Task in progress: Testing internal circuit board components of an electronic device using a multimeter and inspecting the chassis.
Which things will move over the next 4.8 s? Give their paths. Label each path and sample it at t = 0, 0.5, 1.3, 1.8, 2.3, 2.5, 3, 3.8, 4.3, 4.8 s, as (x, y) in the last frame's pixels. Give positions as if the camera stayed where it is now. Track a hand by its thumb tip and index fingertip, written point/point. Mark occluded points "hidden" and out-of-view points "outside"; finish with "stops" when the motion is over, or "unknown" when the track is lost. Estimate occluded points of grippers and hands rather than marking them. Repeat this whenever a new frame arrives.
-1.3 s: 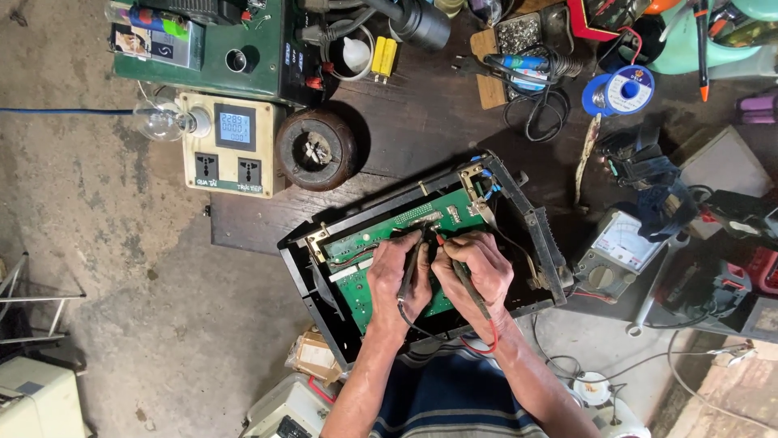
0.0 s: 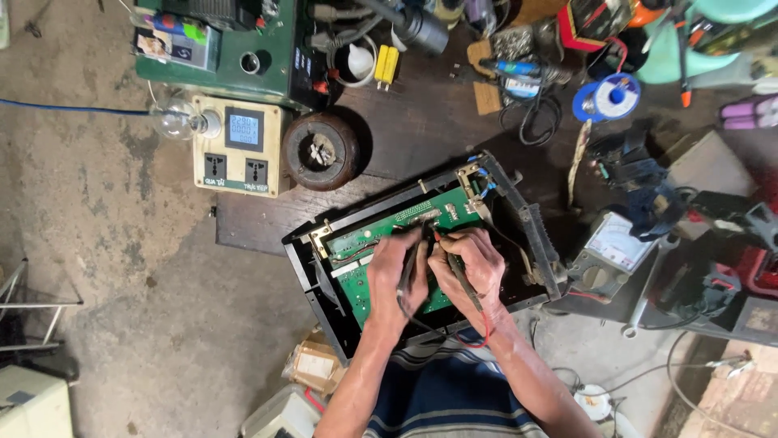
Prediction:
open black device chassis with green circuit board: (423, 258) (423, 258) (422, 252) (423, 266) (410, 301) (419, 309) (399, 293) (380, 291) (382, 296) (393, 295)
black test probe of the analog multimeter: (408, 265) (555, 391) hidden hidden hidden hidden hidden hidden hidden hidden
red test probe of the analog multimeter: (459, 273) (556, 329) (576, 222) hidden hidden hidden (575, 220) stops
left hand: (423, 248)/(422, 236) (510, 375)/(545, 358) (321, 304)/(310, 272) (334, 329)/(315, 277) (321, 402)/(284, 351) (303, 411)/(261, 324) (255, 323)/(286, 306) (215, 344)/(238, 295) (228, 355)/(248, 310) (233, 356)/(243, 310)
right hand: (445, 242)/(442, 248) (559, 329)/(537, 311) (592, 256)/(613, 217) (514, 233)/(535, 206) (518, 266)/(525, 254) (579, 265)/(551, 267) (537, 323)/(534, 323) (492, 306)/(514, 293) (515, 314)/(502, 291) (511, 303)/(528, 286)

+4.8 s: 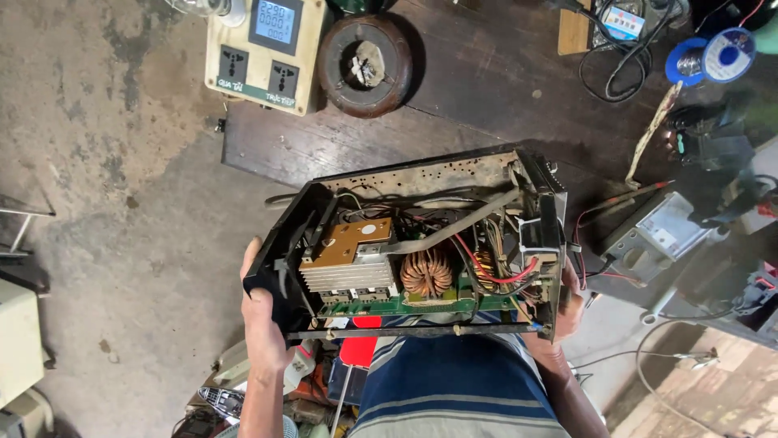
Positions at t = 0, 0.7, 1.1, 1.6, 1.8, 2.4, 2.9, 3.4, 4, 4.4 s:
open black device chassis with green circuit board: (413, 249) (415, 249) (413, 250) (414, 246) (416, 244) (408, 247) (408, 248) (407, 240) (413, 233) (415, 209)
left hand: (250, 291)/(256, 242) (248, 288)/(256, 241) (247, 292)/(256, 241) (256, 281)/(257, 238) (255, 271)/(259, 227) (262, 282)/(260, 237) (277, 314)/(269, 264) (308, 327)/(292, 305) (312, 283)/(311, 264) (314, 199)/(308, 202)
right hand: (541, 274)/(564, 259) (561, 283)/(564, 276) (585, 294)/(563, 256) (582, 292)/(562, 251) (587, 286)/(559, 247) (546, 282)/(556, 276) (537, 273)/(545, 256) (532, 271)/(571, 244) (568, 253)/(587, 256) (550, 209)/(568, 195)

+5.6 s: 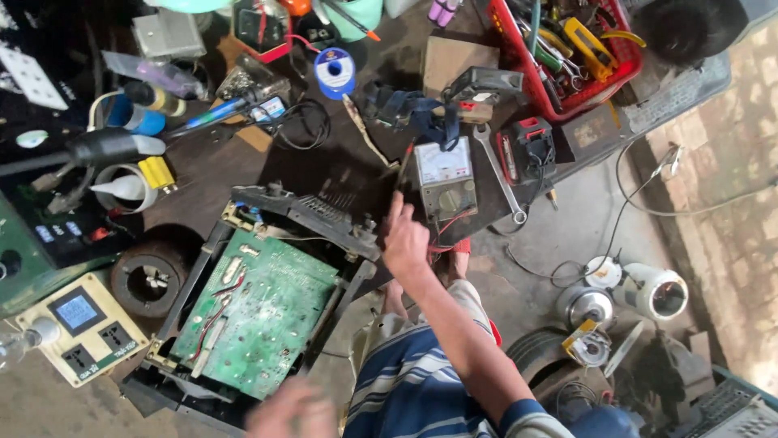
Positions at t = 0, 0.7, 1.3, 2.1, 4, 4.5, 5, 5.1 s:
grey analog multimeter: (446, 178) (449, 157) (454, 296) hidden hidden hidden hidden hidden
black test probe of the analog multimeter: (399, 189) (488, 291) (463, 263) hidden hidden hidden hidden hidden
red test probe of the analog multimeter: (404, 173) (496, 295) (469, 255) hidden hidden hidden hidden hidden
red digital multimeter: hidden hidden hidden hidden (459, 293) (422, 250) (436, 191) (436, 189)
black test probe of the digital multimeter: hidden hidden hidden hidden hidden (479, 278) (535, 256) (531, 246)
red test probe of the digital multimeter: hidden hidden hidden hidden hidden (483, 268) (550, 247) (553, 235)
left hand: (312, 414)/(312, 384) (488, 178)/(432, 144) (476, 307)/(444, 269) (423, 236)/(408, 232) (480, 297)/(441, 258) (432, 246)/(399, 216) (424, 180)/(421, 161) (419, 176)/(414, 159)
right hand: (392, 232)/(401, 192) (507, 323)/(497, 320) (475, 274)/(467, 265) (413, 226)/(417, 228) (462, 302)/(474, 273) (482, 286)/(481, 262) (534, 258)/(546, 271) (536, 245)/(548, 263)

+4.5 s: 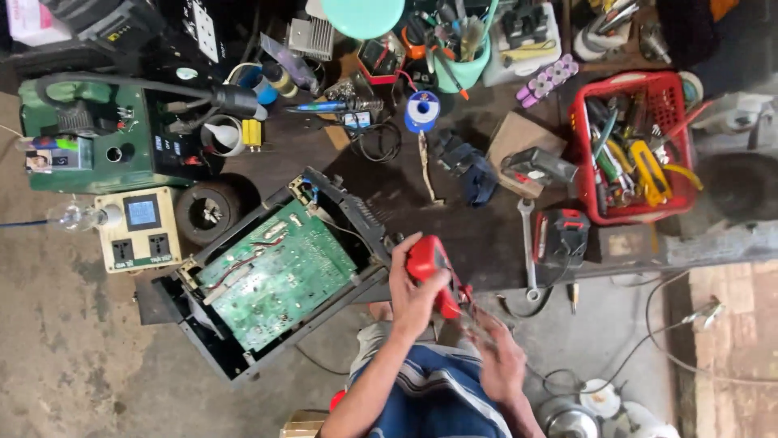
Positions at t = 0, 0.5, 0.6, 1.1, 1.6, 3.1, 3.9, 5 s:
red digital multimeter: (435, 276) (468, 236) (468, 234) (463, 235) (468, 231) (458, 233) (451, 233) (451, 233)
black test probe of the digital multimeter: (477, 331) (537, 333) (538, 321) (525, 297) (521, 284) (491, 306) (224, 345) (207, 234)
red test probe of the digital multimeter: (484, 324) (555, 331) (562, 320) (537, 315) (529, 305) (504, 312) (325, 273) (300, 255)
left hand: (446, 275)/(427, 238) (462, 221)/(465, 204) (459, 215)/(459, 200) (440, 267)/(441, 258) (473, 225)/(476, 220) (460, 267)/(462, 245) (237, 312)/(229, 298) (238, 232)/(243, 226)
right hand: (476, 340)/(483, 317) (535, 334)/(543, 351) (543, 322)/(547, 345) (517, 312)/(517, 333) (513, 301)/(500, 317) (491, 312)/(478, 313) (322, 294)/(317, 258) (279, 247)/(275, 243)

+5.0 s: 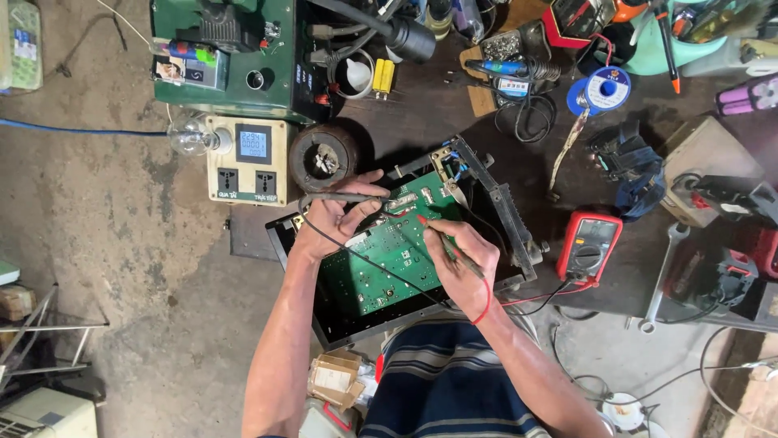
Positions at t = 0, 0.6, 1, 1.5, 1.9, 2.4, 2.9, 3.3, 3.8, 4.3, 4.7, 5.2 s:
black test probe of the digital multimeter: (346, 197) (351, 194) (352, 194) (351, 195) (358, 194) (355, 195) (354, 194) (356, 193) (353, 194) (349, 198) (352, 224) (355, 224)
red test probe of the digital multimeter: (452, 247) (445, 247) (443, 244) (441, 248) (440, 247) (442, 247) (445, 245) (442, 244) (440, 245) (436, 249) (449, 251) (446, 248)
left hand: (380, 202)/(386, 195) (387, 201)/(392, 194) (388, 201)/(393, 195) (386, 199)/(391, 191) (391, 196)/(394, 194) (393, 191)/(396, 195) (396, 197)/(396, 192) (394, 197)/(397, 190) (390, 198)/(393, 192) (385, 201)/(387, 196) (382, 224)/(385, 214) (388, 225)/(391, 220)

